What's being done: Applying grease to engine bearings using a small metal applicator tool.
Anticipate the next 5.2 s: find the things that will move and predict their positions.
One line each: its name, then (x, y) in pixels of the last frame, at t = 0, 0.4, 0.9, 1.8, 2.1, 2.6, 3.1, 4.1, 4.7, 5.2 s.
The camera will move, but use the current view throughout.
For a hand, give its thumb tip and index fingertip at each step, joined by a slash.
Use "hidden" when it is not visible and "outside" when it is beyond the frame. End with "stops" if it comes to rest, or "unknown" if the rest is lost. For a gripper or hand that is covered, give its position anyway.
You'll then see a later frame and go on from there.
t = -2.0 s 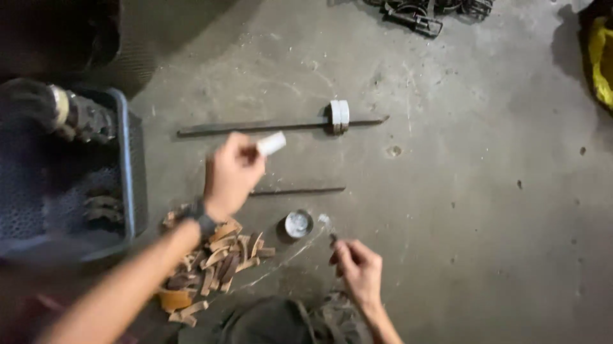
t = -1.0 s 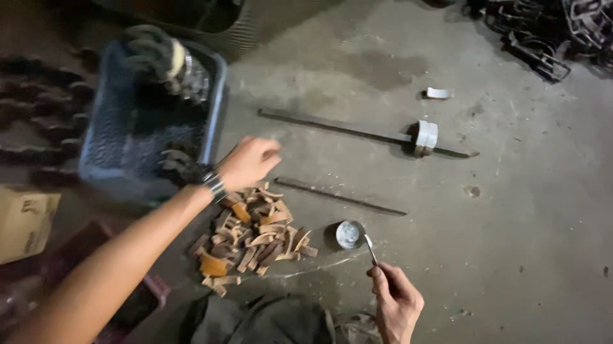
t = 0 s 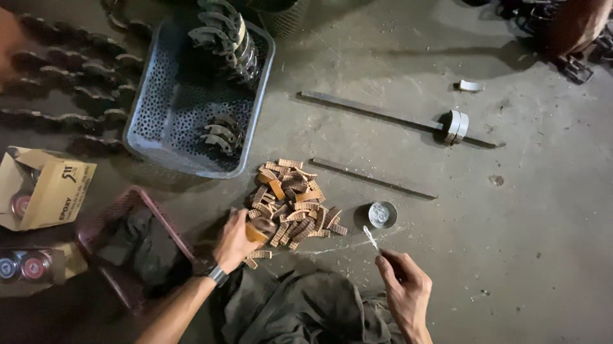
small metal applicator tool: (376, 247) (376, 246) (371, 247) (372, 247) (370, 247) (382, 243) (396, 234) (394, 237) (425, 222) (406, 204)
curved ribbed lining piece: hidden hidden hidden hidden hidden (266, 202) (338, 213) (373, 224) (367, 244) (377, 231)
smooth orange lining piece: (256, 232) (282, 180) stops
left hand: (263, 238)/(248, 212) (249, 205)/(246, 195) (267, 239)/(264, 238) (256, 223)/(254, 218) (269, 211)/(269, 202) (264, 202)/(271, 193) (325, 230)/(320, 215) (367, 250)/(353, 238) (353, 232)/(363, 217) (366, 249)/(360, 224)
right hand: (382, 260)/(384, 253) (380, 260)/(381, 251) (376, 261)/(377, 252) (378, 261)/(379, 252) (375, 260)/(376, 251) (384, 253)/(390, 244) (406, 247)/(394, 252) (398, 247)/(398, 244) (427, 240)/(424, 230) (405, 224)/(402, 217)

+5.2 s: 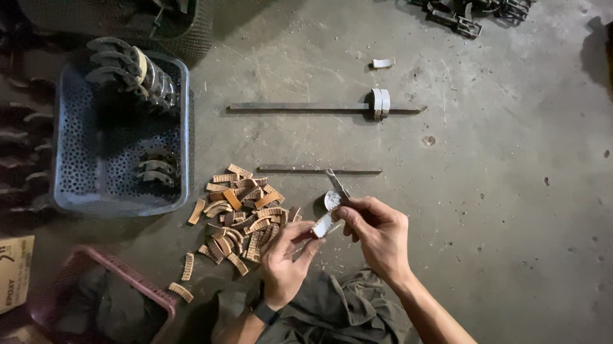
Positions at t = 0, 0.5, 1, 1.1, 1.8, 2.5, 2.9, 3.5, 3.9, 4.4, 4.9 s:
small metal applicator tool: (342, 191) (327, 228) (344, 216) (333, 223) (349, 214) (347, 215) (338, 214) (328, 231) (352, 210) (343, 249) (348, 269)
curved ribbed lining piece: (325, 224) (315, 210) (301, 205) (310, 208) (298, 208) (301, 214) (304, 216) (310, 216) (317, 216) (315, 96) (354, 71)
left hand: (319, 243)/(307, 222) (309, 232)/(296, 225) (298, 229)/(287, 220) (302, 232)/(294, 225) (292, 233)/(283, 225) (293, 237)/(288, 221) (302, 240)/(287, 234) (308, 238)/(291, 235) (312, 239)/(295, 237) (304, 109)/(298, 101) (334, 90)/(328, 75)
right hand: (345, 210)/(342, 205) (336, 230)/(331, 240) (348, 228)/(348, 234) (335, 231)/(335, 221) (353, 226)/(354, 220) (355, 220)/(352, 221) (346, 224)/(347, 222) (339, 236)/(339, 234) (360, 216)/(358, 216) (353, 257)/(354, 261) (357, 275)/(356, 276)

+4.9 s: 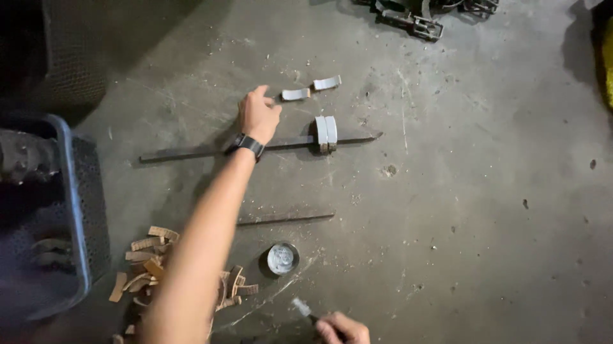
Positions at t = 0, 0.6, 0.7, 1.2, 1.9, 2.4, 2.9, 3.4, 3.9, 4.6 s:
small metal applicator tool: (311, 316) (308, 264) (304, 263) (311, 264) (307, 272) (305, 278) (293, 297) (278, 311) (275, 319) (247, 319)
curved ribbed lining piece: hidden hidden hidden hidden hidden (127, 274) (214, 305) (231, 326) (238, 332) (250, 341)
left hand: (278, 106)/(267, 87) (292, 281)/(276, 235) (292, 274)/(279, 232) (287, 275)/(270, 235) (127, 259)/(131, 248) (121, 268)/(120, 252) (219, 324)/(200, 316) outside outside (239, 320)/(256, 302)
right hand: (321, 324)/(321, 323) (320, 270)/(324, 271) (316, 269)/(319, 268) (317, 268)/(316, 275) (315, 281)/(320, 270) (312, 285)/(316, 275) (307, 312)/(295, 314) (290, 326)/(290, 319) (286, 331)/(288, 321) (255, 341)/(253, 329)

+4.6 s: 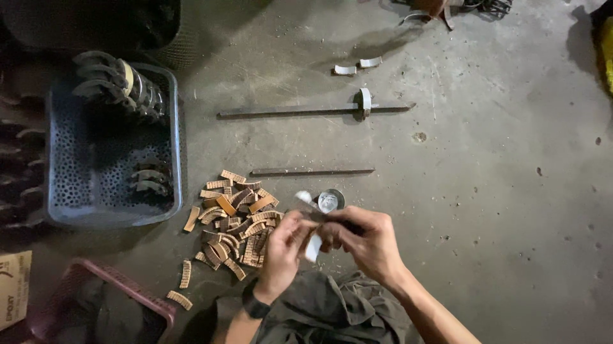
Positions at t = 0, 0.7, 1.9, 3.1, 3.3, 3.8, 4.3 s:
small metal applicator tool: (321, 212) (323, 229) (346, 247) (331, 220) (324, 226) (345, 222) (343, 261)
curved ribbed lining piece: (313, 246) (305, 216) (297, 107) (330, 64) stops
curved metal shoe: hidden hidden hidden (135, 197) (134, 198) (154, 221) (312, 239)
left hand: (305, 230)/(315, 223) (304, 240)/(287, 237) (287, 116)/(281, 109) (131, 201)/(123, 199) (163, 198)/(147, 195) (163, 252)/(172, 235) (319, 276)/(311, 261)
right hand: (327, 227)/(324, 221) (331, 235)/(326, 242) (358, 256)/(355, 256) (335, 227)/(338, 219) (325, 231)/(329, 223) (354, 229)/(359, 219) (357, 264)/(352, 267)

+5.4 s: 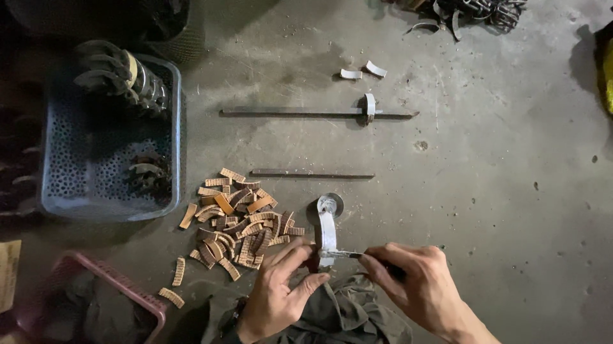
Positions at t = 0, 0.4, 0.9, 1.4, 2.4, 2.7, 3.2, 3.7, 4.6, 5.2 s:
small metal applicator tool: (352, 255) (361, 250) (368, 251) (390, 215) (384, 225) (352, 216) (284, 208) (340, 194) (339, 240) (341, 236)
curved metal shoe: (327, 239) (334, 254) (331, 246) (341, 146) (373, 109) stops
curved metal shoe: hidden hidden hidden hidden hidden hidden (129, 182) (242, 212) (299, 216) (312, 226)
left hand: (327, 272)/(315, 254) (327, 282)/(322, 267) (330, 284)/(336, 267) (332, 167)/(327, 171) (329, 142)/(331, 139) (172, 139)/(170, 132) (152, 188)/(144, 189) (261, 234)/(265, 218) (305, 250)/(310, 232) (313, 258)/(307, 242)
right hand: (366, 263)/(363, 255) (373, 254)/(367, 251) (380, 256)/(375, 250) (393, 230)/(392, 223) (389, 237)/(385, 233) (357, 226)/(359, 217) (293, 215)/(290, 202) (352, 208)/(349, 206) (348, 248)/(349, 243) (353, 244)/(352, 237)

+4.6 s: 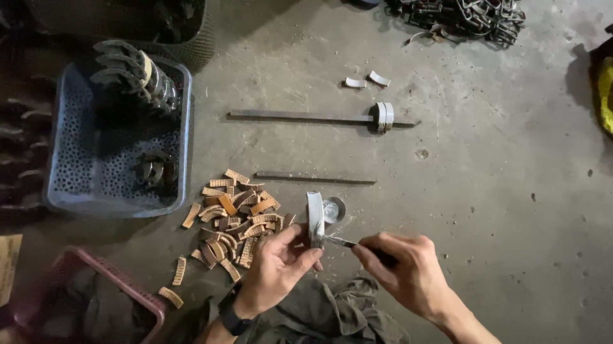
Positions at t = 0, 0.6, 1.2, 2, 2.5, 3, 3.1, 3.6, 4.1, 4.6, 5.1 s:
small metal applicator tool: (349, 244) (351, 240) (364, 237) (386, 224) (376, 218) (332, 206) (327, 208) (340, 210) (342, 237) (341, 246) (344, 258)
curved metal shoe: (315, 218) (327, 228) (341, 251) (357, 117) (372, 118) stops
curved metal shoe: hidden hidden hidden hidden hidden (144, 174) (145, 172) (147, 150) (304, 227) (313, 236) (320, 239)
left hand: (316, 252)/(321, 235) (324, 260)/(318, 245) (326, 280)/(323, 260) (352, 135)/(351, 138) (350, 142)/(347, 139) (147, 168)/(139, 166) (158, 169)/(145, 169) (155, 164)/(156, 160) (310, 259)/(306, 248) (316, 270)/(311, 256) (321, 271)/(312, 258)
right hand: (359, 251)/(359, 247) (362, 248)/(361, 241) (380, 238)/(376, 249) (387, 236)/(380, 236) (378, 228)/(372, 228) (333, 214)/(337, 204) (330, 216)/(333, 205) (344, 218)/(349, 207) (357, 242)/(352, 249) (351, 250)/(350, 259) (356, 265)/(353, 255)

